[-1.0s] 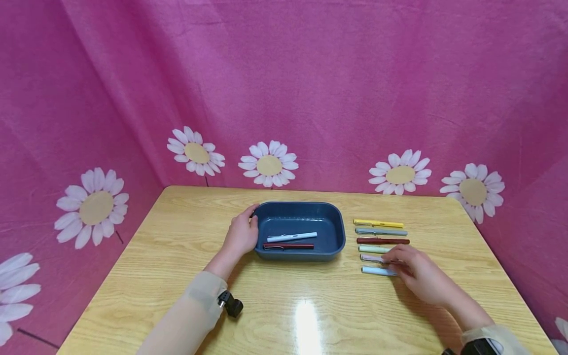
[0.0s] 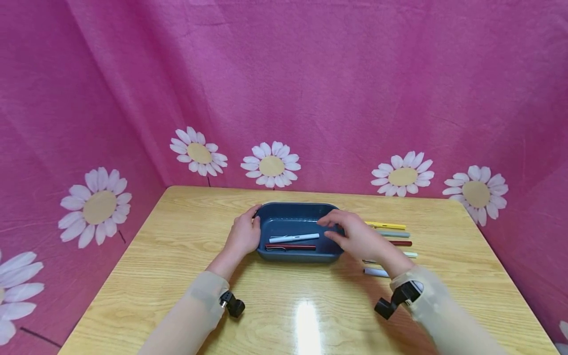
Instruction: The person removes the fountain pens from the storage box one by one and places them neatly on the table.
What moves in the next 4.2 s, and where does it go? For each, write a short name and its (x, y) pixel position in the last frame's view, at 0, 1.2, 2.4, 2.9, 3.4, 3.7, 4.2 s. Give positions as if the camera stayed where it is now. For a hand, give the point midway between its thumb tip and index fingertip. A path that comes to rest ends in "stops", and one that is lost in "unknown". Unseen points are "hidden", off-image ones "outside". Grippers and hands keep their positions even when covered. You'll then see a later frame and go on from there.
light blue fountain pen: (295, 238) (291, 239) (301, 229) (316, 228) (336, 234) (353, 239) (375, 256)
right hand: (322, 228) (297, 233) (307, 226) (319, 226) (340, 233) (355, 240) (374, 254)

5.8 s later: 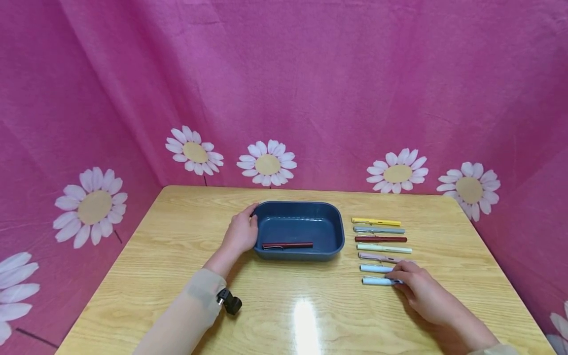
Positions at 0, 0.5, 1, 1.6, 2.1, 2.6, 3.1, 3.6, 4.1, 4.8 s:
dark red fountain pen: (288, 245) (288, 245) (288, 245) (288, 245) (288, 245) (286, 246) (288, 244) (291, 232) (302, 223) (337, 230)
right hand: (389, 277) (379, 264) (351, 239) (310, 232) (298, 233) (290, 237) (291, 238) (297, 229) (308, 221) (343, 230)

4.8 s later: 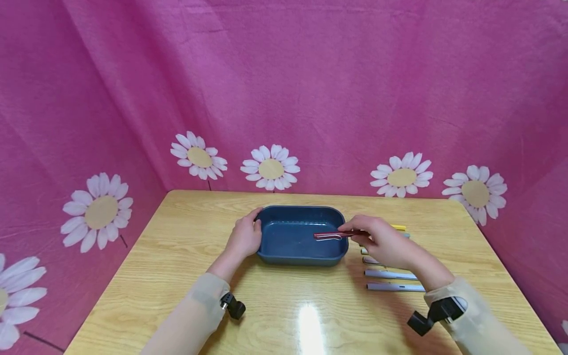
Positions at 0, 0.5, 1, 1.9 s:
dark red fountain pen: (341, 235) (369, 254) (386, 279) (400, 300)
right hand: (346, 234) (371, 254) (387, 277) (400, 298)

